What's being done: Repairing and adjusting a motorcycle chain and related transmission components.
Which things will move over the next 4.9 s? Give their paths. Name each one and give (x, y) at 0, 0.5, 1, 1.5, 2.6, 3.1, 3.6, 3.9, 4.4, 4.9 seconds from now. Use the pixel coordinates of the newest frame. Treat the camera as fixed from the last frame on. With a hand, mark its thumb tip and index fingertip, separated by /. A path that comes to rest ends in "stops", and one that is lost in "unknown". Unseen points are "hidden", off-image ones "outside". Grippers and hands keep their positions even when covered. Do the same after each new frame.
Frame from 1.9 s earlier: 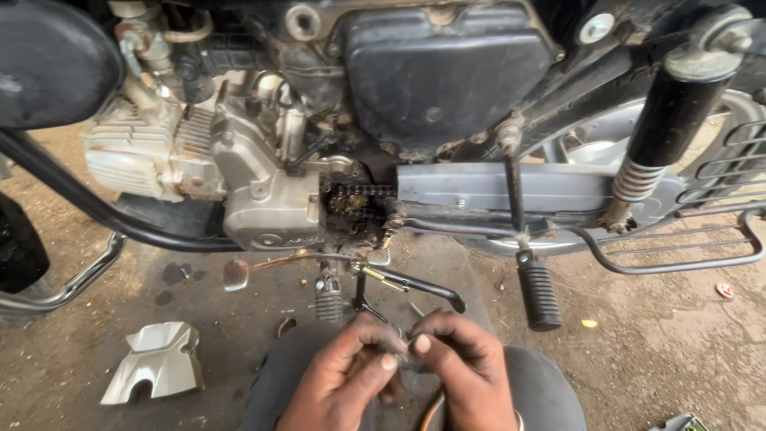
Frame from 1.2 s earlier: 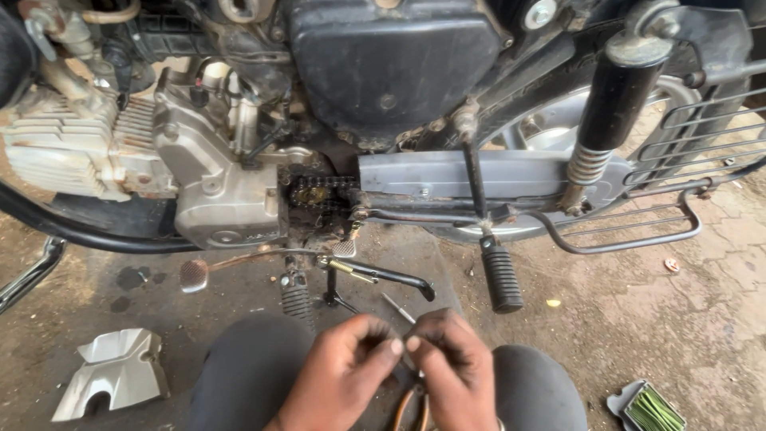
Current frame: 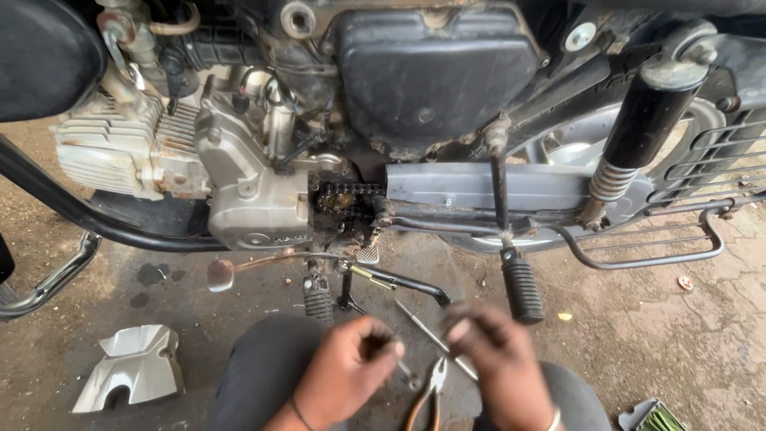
orange-handled pliers: (432, 389) (432, 389) (432, 389) (432, 389) (411, 410) (425, 396) (440, 382) (418, 381) (419, 391) (419, 395)
small steel spanner: (405, 372) (414, 389) (415, 374) (413, 376) (369, 341) (371, 351) (362, 372) (367, 366) (368, 377) (365, 389)
left hand: (400, 350)/(396, 353) (412, 365)/(411, 359) (402, 351)/(409, 341) (404, 353)/(413, 347) (356, 319)/(360, 299) (360, 330)/(363, 302) (368, 338)/(371, 311) (369, 336)/(365, 328) (376, 353)/(364, 345) (377, 357)/(365, 351)
right hand: (459, 327)/(449, 320) (423, 350)/(429, 351) (437, 322)/(429, 336) (432, 347)/(430, 343) (402, 374)/(409, 378) unknown

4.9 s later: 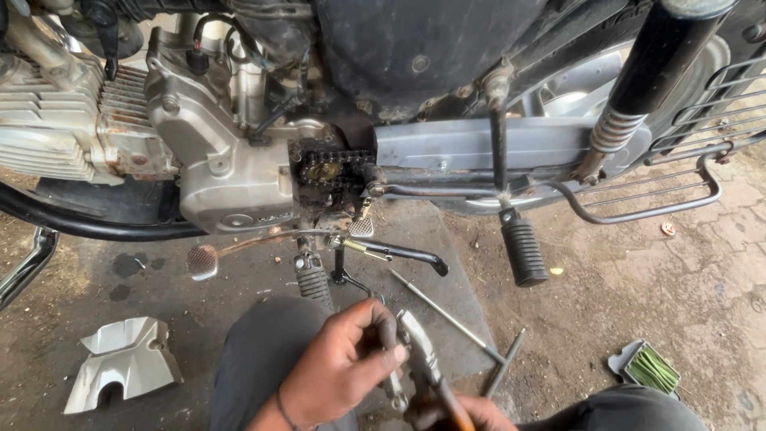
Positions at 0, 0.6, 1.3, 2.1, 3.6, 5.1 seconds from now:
small steel spanner: (394, 388) (389, 380) (389, 388) (391, 380) (367, 388) (374, 388)
left hand: (403, 354)/(389, 348) (396, 343)/(386, 336) (398, 354)/(382, 347) (396, 341)/(382, 335) (381, 352)/(373, 342) (388, 352)/(377, 342)
right hand: (452, 424)/(426, 414) (428, 414)/(424, 377) (429, 429)/(420, 414) (428, 428)/(420, 383) outside/(417, 428) outside

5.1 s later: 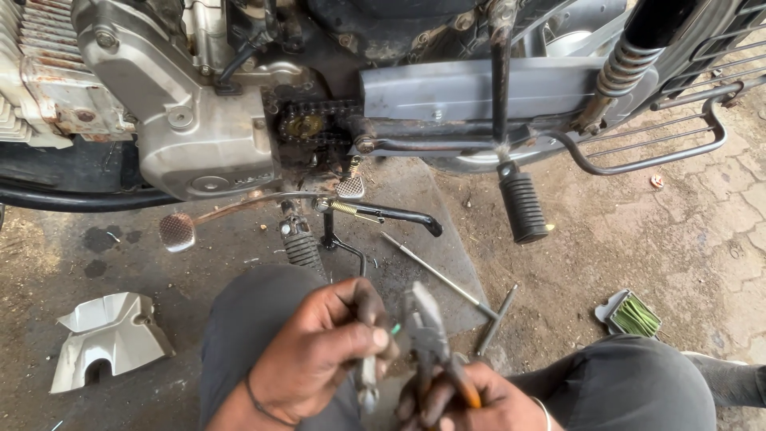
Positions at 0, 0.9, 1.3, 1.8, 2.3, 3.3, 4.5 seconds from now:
small steel spanner: (366, 377) (379, 385) (380, 390) (385, 388) (371, 376) (388, 371) (379, 371)
left hand: (380, 336)/(368, 325) (393, 347)/(381, 330) (394, 349)/(377, 335) (394, 339)/(377, 333) (381, 331)/(363, 322) (389, 333)/(386, 317) (385, 323)/(397, 333)
right hand: (439, 426)/(425, 422) (441, 378)/(422, 344) (448, 408)/(432, 392) (444, 419)/(432, 413) (436, 416)/(415, 387) (432, 392)/(422, 343) (434, 374)/(424, 355)

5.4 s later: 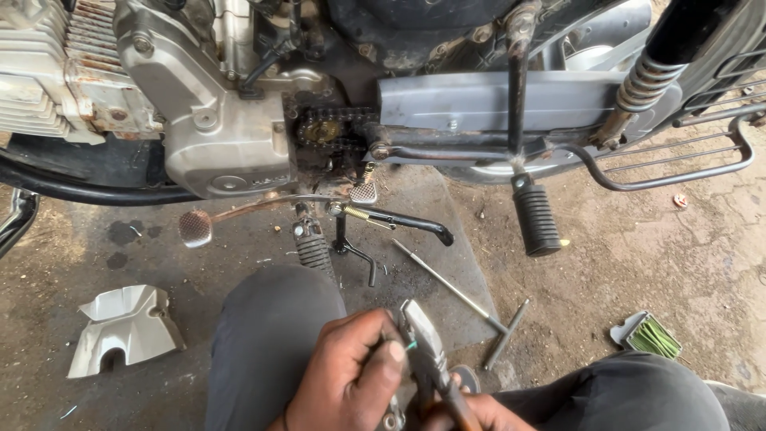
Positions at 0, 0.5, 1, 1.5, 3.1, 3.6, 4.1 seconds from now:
orange-handled pliers: (438, 376) (436, 381) (438, 383) (445, 392) hidden hidden hidden
short green wire piece: (409, 346) (417, 340) (409, 360) hidden (424, 386) (429, 400) hidden
left hand: (397, 348)/(396, 365) (398, 345)/(398, 353) (404, 367)/(405, 369) (412, 372)/(411, 373) (415, 388)/(410, 388) (419, 395)/(413, 385) (416, 415)/outside
right hand: (463, 430)/outside (448, 367)/(444, 337) outside (461, 415)/(436, 397) unknown

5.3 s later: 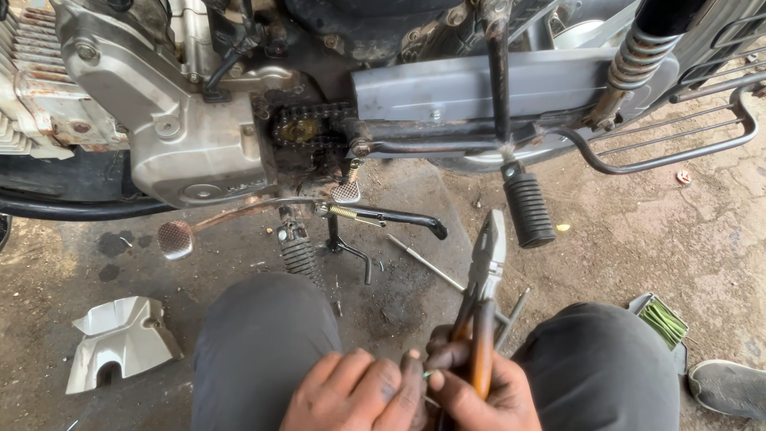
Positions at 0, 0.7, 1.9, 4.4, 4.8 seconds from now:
orange-handled pliers: (479, 305) (467, 301) (452, 299) hidden (395, 357)
left hand: (410, 387)/(409, 358) (412, 391)/(407, 355) (422, 387)/(417, 356) (358, 335)/(349, 319) (353, 337)/(354, 318)
right hand: (440, 382)/(437, 366) (440, 375)/(436, 361) (429, 356)/(420, 339) unknown

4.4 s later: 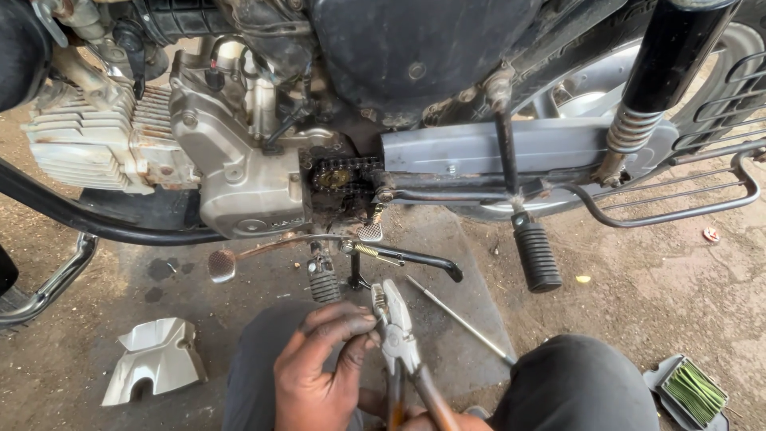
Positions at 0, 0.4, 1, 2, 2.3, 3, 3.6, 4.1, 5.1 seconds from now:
orange-handled pliers: hidden (405, 369) (413, 375) (432, 348) (405, 374) (398, 370) (397, 371) (405, 366) (397, 372)
left hand: (373, 335)/(366, 320) (369, 336)/(371, 319) (377, 338)/(380, 322) (351, 326)/(353, 306) (359, 332)/(356, 322) (365, 328)/(369, 318) (370, 330)/(375, 320) (366, 330)/(368, 324) (363, 325)/(365, 318)

